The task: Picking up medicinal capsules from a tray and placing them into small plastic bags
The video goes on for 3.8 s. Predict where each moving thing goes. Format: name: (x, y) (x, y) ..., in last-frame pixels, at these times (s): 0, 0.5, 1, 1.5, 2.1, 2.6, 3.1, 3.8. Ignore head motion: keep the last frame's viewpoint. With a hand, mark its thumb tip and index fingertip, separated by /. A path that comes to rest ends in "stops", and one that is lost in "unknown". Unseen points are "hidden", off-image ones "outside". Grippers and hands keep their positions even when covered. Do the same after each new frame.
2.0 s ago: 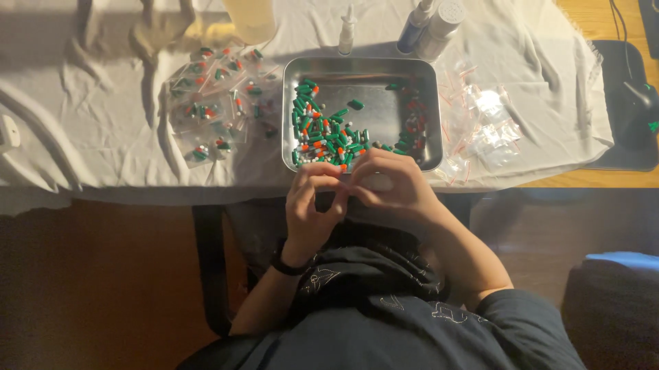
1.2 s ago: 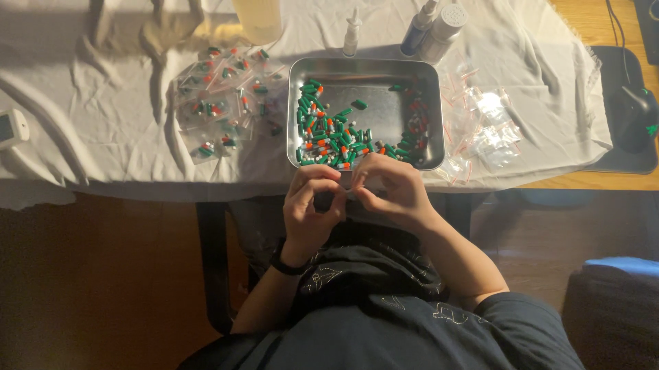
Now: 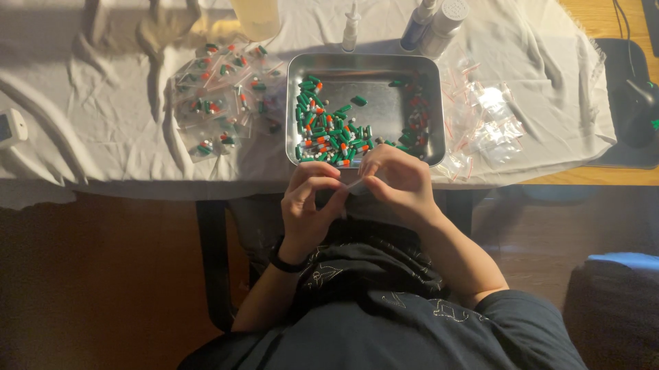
small clear zip bag: (351, 187) (347, 188) (203, 84) hidden hidden hidden hidden hidden
small clear zip bag: hidden hidden hidden hidden (465, 71) (468, 78) (350, 179) (346, 172)
left hand: (349, 187)/(342, 185) (344, 184)/(337, 185) (192, 82)/(195, 78) (235, 113)/(240, 106) (296, 156)/(302, 152) (302, 161)/(304, 156) (348, 183)/(343, 179) (352, 178)/(341, 156)
right hand: (360, 179)/(365, 179) (357, 187)/(361, 183) (403, 165)/(402, 166) (495, 99)/(485, 109) (465, 76)/(470, 56) (465, 78)/(472, 58) (358, 191)/(343, 155) (350, 174)/(347, 163)

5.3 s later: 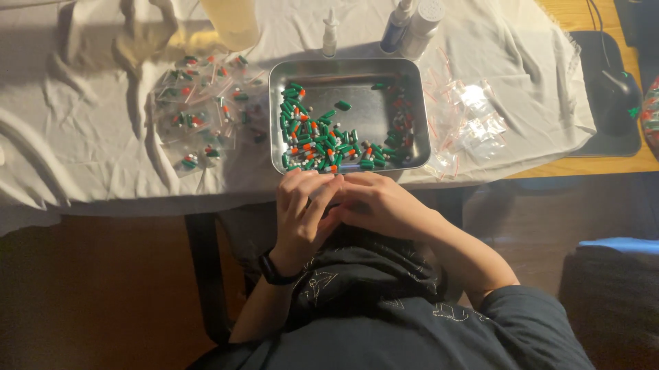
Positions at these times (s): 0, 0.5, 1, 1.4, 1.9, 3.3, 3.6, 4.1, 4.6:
small clear zip bag: (339, 193) (323, 190) (335, 190) (318, 145) (317, 135) (307, 129) (308, 131) (315, 133) (308, 133)
green capsule: (343, 105) (343, 105) (347, 101) (346, 127) (308, 147) (295, 142) (296, 145) (303, 145) hidden
left hand: (346, 202)/(341, 178) (341, 195)/(330, 175) (352, 194)/(341, 175) (335, 151)/(320, 129) (334, 138)/(319, 114) (322, 132)/(310, 112) (328, 136)/(313, 115) (336, 139)/(319, 114) (322, 135)/(312, 117)
right hand: (335, 214)/(337, 204) (398, 94)/(390, 96) (360, 97)/(352, 96) (351, 127)/(349, 121) (353, 111)/(347, 110) (360, 130)/(356, 134) (341, 125)/(338, 124) (330, 125)/(329, 119) (344, 135)/(338, 135)

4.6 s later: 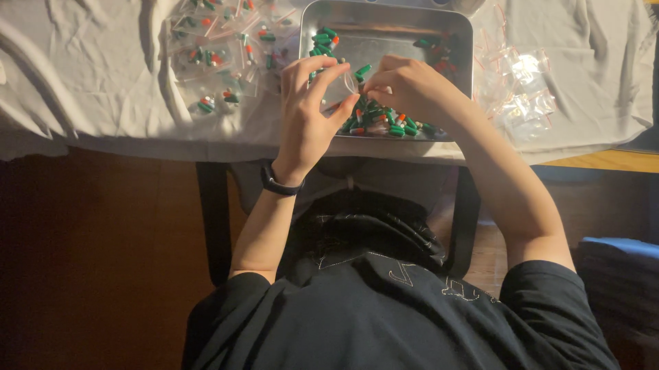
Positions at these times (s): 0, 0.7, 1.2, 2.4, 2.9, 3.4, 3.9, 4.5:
small clear zip bag: (339, 87) (339, 88) (339, 87) (365, 88) (371, 106) (373, 116) (379, 114) (383, 119)
left hand: (354, 92)/(347, 69) (355, 92)/(347, 69) (355, 92)/(347, 69) (375, 92)/(367, 75) (379, 106)/(374, 104) (376, 114)/(374, 113) (376, 118)/(372, 112) (374, 120)/(372, 115)
right hand: (374, 95)/(366, 95) (374, 92)/(375, 91) (375, 96)/(373, 98) (381, 90)/(390, 53) (372, 115)/(377, 78) (369, 121)/(376, 119) (378, 114)/(386, 113) (384, 116)/(392, 113)

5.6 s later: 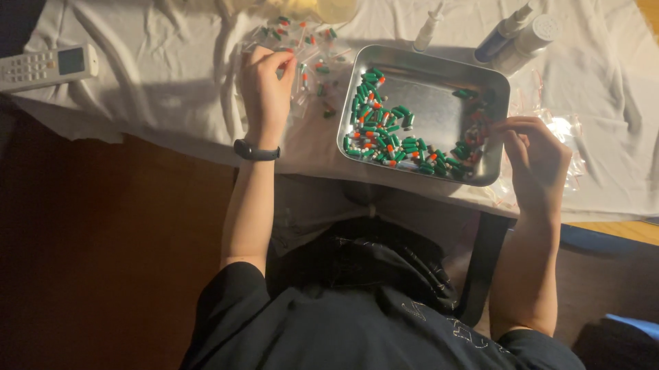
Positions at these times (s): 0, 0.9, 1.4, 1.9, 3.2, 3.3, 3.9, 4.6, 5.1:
small clear zip bag: hidden hidden hidden (542, 77) (569, 66) (578, 70) (434, 141) (387, 135) (388, 137)
left hand: (291, 61)/(293, 58) (357, 118)/(367, 115) (355, 120)/(364, 117) (362, 127)/(371, 124) (364, 131)/(374, 131) (386, 140)/(396, 137) (416, 151)/(424, 136) (398, 153)/(383, 114) (401, 144)/(395, 116)
right hand: (506, 133)/(496, 133) (512, 107)/(543, 91) (536, 104)/(537, 90) (528, 73)/(550, 68) (557, 70)/(574, 62) (563, 73)/(586, 59) (441, 145)/(446, 130) (414, 123)/(406, 130) (386, 146)/(387, 140)

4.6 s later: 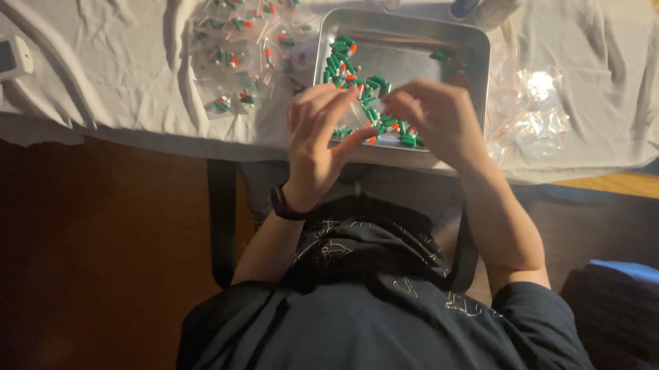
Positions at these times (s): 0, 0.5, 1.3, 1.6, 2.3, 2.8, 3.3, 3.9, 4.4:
small clear zip bag: (362, 113) (363, 116) (334, 123) (337, 124) (344, 128) (359, 106) (353, 99) (343, 100) (348, 101)
green capsule: hidden hidden hidden hidden hidden hidden hidden (381, 87) (366, 90)
left hand: (376, 132)/(355, 91) (378, 122)/(368, 92) (349, 126)/(333, 106) (355, 127)/(338, 107) (363, 131)/(348, 110) (379, 113)/(362, 87) (375, 103)/(354, 77) (361, 100)/(346, 82) (368, 108)/(349, 84)
right hand: (390, 97)/(382, 105) (363, 125)/(363, 118) (360, 67)/(359, 73) (366, 66)/(357, 72) (396, 101)/(391, 100) (385, 96)/(383, 94) (397, 63)/(392, 60) (393, 89)/(386, 80) (369, 90)/(364, 80)

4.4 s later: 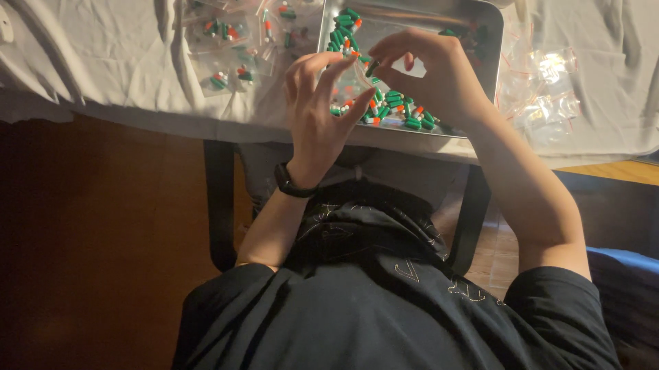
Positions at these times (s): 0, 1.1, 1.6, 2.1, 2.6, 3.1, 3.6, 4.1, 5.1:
small clear zip bag: (353, 80) (364, 84) (375, 86) (381, 86) (386, 97) (391, 97) (391, 100) (395, 109) outside
orange and grey capsule: hidden (406, 85) (399, 79) (374, 103) hidden hidden hidden hidden hidden
left hand: (374, 88)/(354, 61) (384, 86)/(371, 65) (398, 94)/(382, 64) (406, 99)/(389, 64) (389, 97)/(389, 93) (392, 99)/(390, 97) (389, 101)/(383, 99) (379, 111)/(379, 111) outside
right hand: (375, 69)/(371, 58) (412, 89)/(408, 85) (399, 78)/(399, 71) (394, 85)/(398, 56) (394, 97)/(399, 59) (392, 95)/(400, 98) (396, 99)/(403, 99) (412, 104)/(414, 105) (419, 104)/(418, 93)

